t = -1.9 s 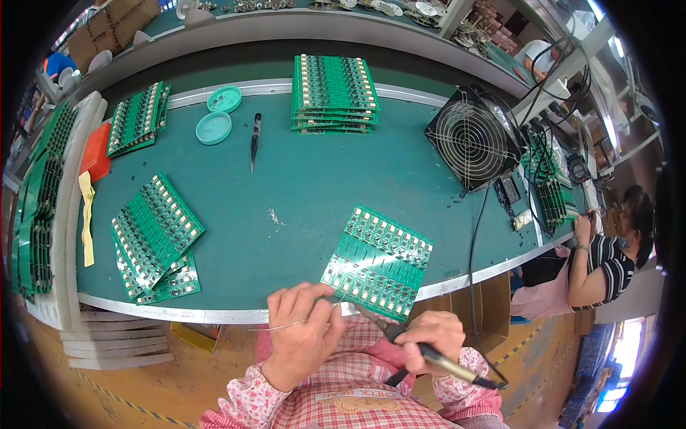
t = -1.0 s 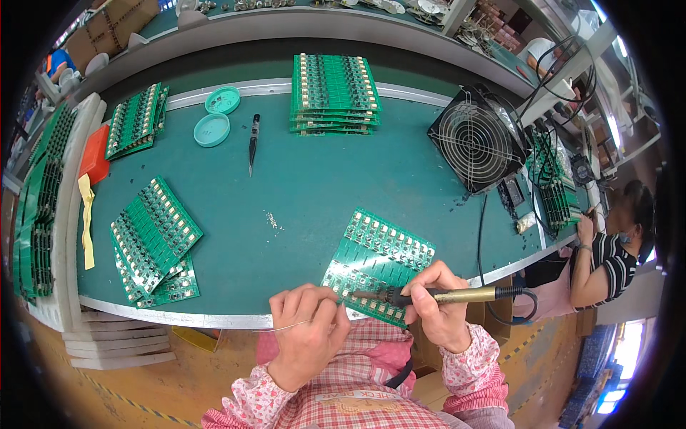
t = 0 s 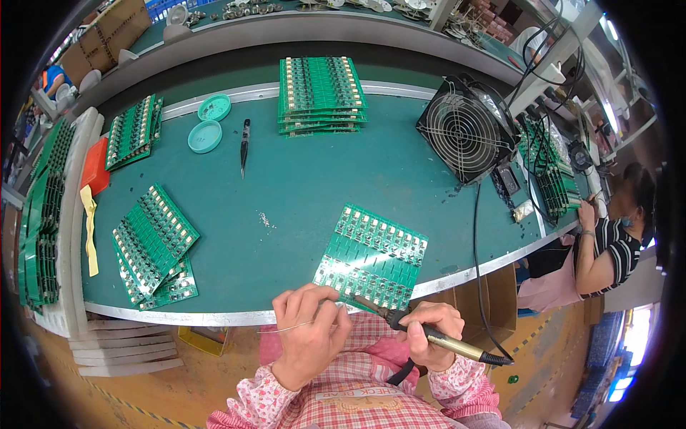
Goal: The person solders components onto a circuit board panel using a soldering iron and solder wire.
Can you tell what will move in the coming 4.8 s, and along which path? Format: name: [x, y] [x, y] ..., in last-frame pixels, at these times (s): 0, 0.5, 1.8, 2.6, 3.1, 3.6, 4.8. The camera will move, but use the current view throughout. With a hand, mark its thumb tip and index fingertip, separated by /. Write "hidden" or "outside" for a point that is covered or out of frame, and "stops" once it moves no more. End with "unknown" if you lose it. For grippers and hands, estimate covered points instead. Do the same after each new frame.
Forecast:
soldering iron: [420, 331] [414, 343] [429, 303] [442, 320] [426, 337] [405, 357] [399, 359]
right hand: [408, 323]/[411, 318] [395, 334]/[402, 329] [412, 293]/[411, 295] [432, 309]/[431, 311] [408, 330]/[412, 326] [394, 351]/[393, 346] [394, 351]/[394, 347]

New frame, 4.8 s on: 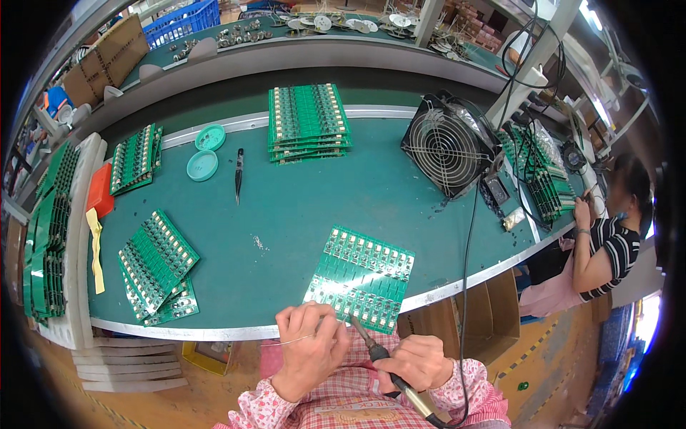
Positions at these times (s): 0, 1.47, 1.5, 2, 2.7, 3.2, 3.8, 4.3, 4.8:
soldering iron: [390, 371] [397, 335] [405, 333] [435, 313] [425, 305] [430, 327] [421, 304] [420, 305] [443, 320]
solder wire: [302, 338] [286, 354] [288, 352] [301, 339] [306, 338] [309, 343] stops
left hand: [338, 329]/[334, 324] [338, 353]/[332, 353] [337, 351]/[331, 351] [337, 338]/[330, 346] [343, 336]/[335, 344] [345, 340]/[339, 346] [342, 336]/[338, 339] [344, 335]/[338, 338] [347, 341]/[341, 346]
right hand: [385, 363]/[384, 359] [390, 340]/[378, 333] [395, 337]/[388, 330] [427, 304]/[424, 309] [414, 297]/[414, 303] [421, 320]/[421, 322] [409, 297]/[409, 301] [408, 298]/[408, 302] [438, 311]/[434, 314]

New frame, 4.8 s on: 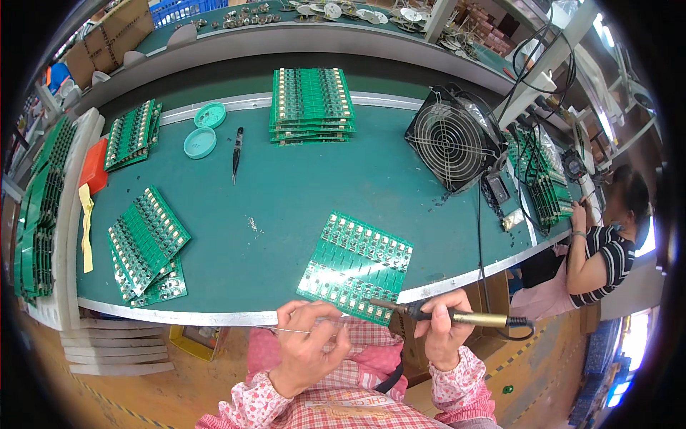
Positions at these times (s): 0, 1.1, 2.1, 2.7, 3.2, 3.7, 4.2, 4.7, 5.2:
soldering iron: [439, 314] [399, 364] [407, 358] [437, 357] [375, 303] [435, 331] [426, 355] [420, 357] [412, 362]
solder wire: [302, 331] [307, 328] [308, 330] [334, 313] [321, 323] [308, 333] [311, 343] [315, 341] [315, 338]
left hand: [340, 332]/[333, 337] [343, 328]/[337, 331] [342, 326]/[337, 329] [345, 323]/[343, 323] [357, 345]/[355, 339] [343, 326]/[340, 332] [344, 336]/[340, 342] [348, 334]/[346, 336] [347, 331]/[347, 332]
right hand: [435, 305]/[430, 308] [387, 358]/[381, 354] [390, 352]/[392, 347] [417, 348]/[415, 344] [370, 327]/[366, 316] [414, 326]/[422, 319] [409, 352]/[416, 347] [401, 353]/[407, 349] [398, 358]/[403, 351]

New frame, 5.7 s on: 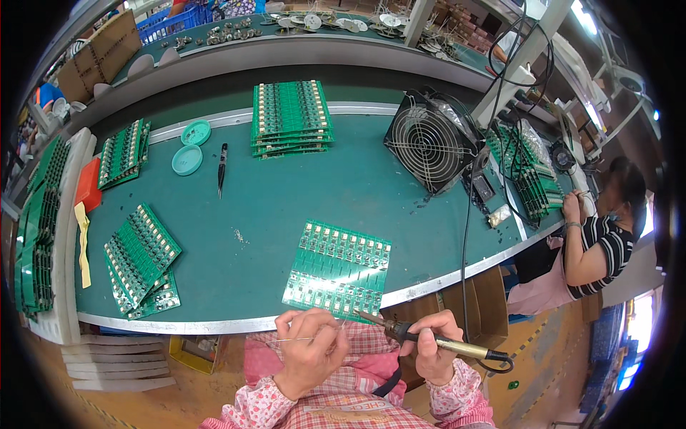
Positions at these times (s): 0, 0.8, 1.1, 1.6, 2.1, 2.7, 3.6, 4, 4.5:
soldering iron: [424, 339] [416, 334] [432, 327] [376, 294] [332, 280] [400, 325] [376, 357] [361, 366] [377, 367]
solder wire: [303, 339] [306, 336] [304, 337] hidden hidden [265, 353] [268, 351] stops
left hand: [338, 334]/[335, 336] [341, 331]/[336, 334] [342, 331]/[335, 334] [332, 327]/[321, 328] [307, 332]/[306, 327] [306, 348]/[300, 350] [302, 343]/[297, 349] stops
right hand: [416, 331]/[414, 328] [399, 322]/[403, 322] [416, 317]/[416, 316] [365, 300]/[370, 283] [327, 317]/[324, 301] [378, 327]/[383, 319] [354, 356]/[359, 346] [350, 360]/[347, 354] [356, 363]/[356, 358]

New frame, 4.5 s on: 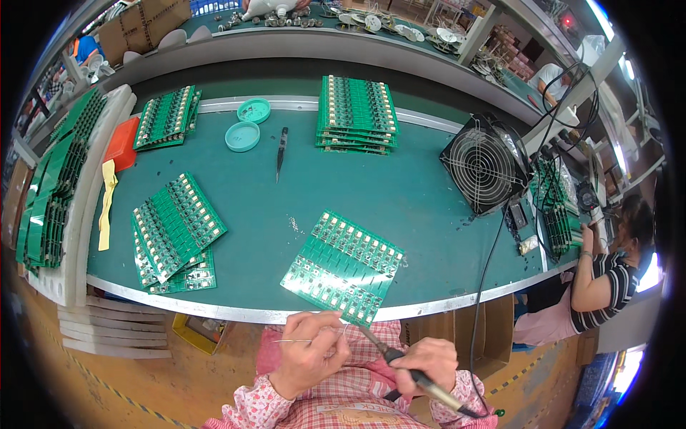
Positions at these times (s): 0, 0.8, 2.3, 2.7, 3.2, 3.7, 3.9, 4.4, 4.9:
soldering iron: [411, 371] [430, 318] [422, 357] [409, 369] [401, 374] [441, 320] [437, 312] [436, 304] [452, 314]
right hand: [389, 365]/[392, 360] [417, 306]/[416, 313] [407, 349]/[410, 346] [396, 362]/[397, 359] [390, 370]/[391, 365] [435, 309]/[428, 315] [431, 302]/[425, 308] [427, 295]/[421, 303] [449, 303]/[440, 310]

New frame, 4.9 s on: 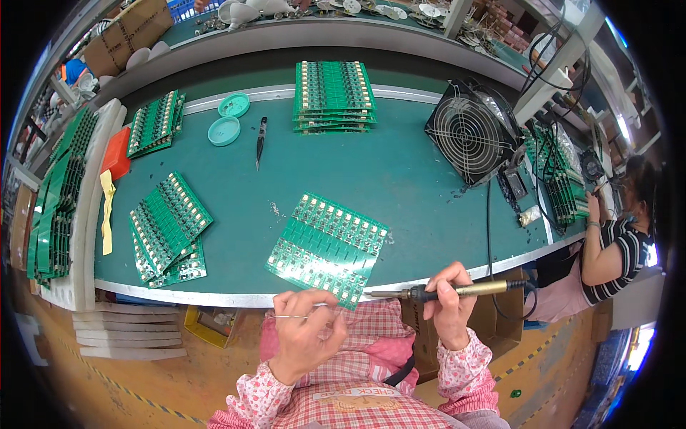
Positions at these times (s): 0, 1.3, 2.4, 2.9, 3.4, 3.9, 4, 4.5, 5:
soldering iron: [444, 292] [403, 357] [405, 271] [440, 260] [471, 244] [381, 314] [388, 315] [403, 286] [416, 284]
solder wire: [299, 316] [308, 314] [307, 336] [223, 215] [256, 272] [324, 330] [317, 332] [266, 324] [273, 326]
green circuit board panel: [328, 250] [328, 250] [332, 260] [351, 264] [340, 254] [354, 265] [356, 266] [350, 261] [353, 254]
left hand: [337, 320]/[331, 326] [345, 316]/[337, 325] [350, 322]/[341, 331] [288, 208]/[282, 206] [295, 266]/[298, 262] [349, 342]/[347, 340] [346, 343]/[340, 341] [305, 320]/[301, 318] [305, 309]/[303, 306]
right hand: [439, 281]/[432, 288] [391, 351]/[389, 347] [373, 290]/[396, 254] [401, 288]/[433, 236] [438, 261]/[454, 228] [366, 342]/[363, 328] [369, 344]/[370, 334] [373, 319]/[383, 295] [385, 313]/[395, 294]

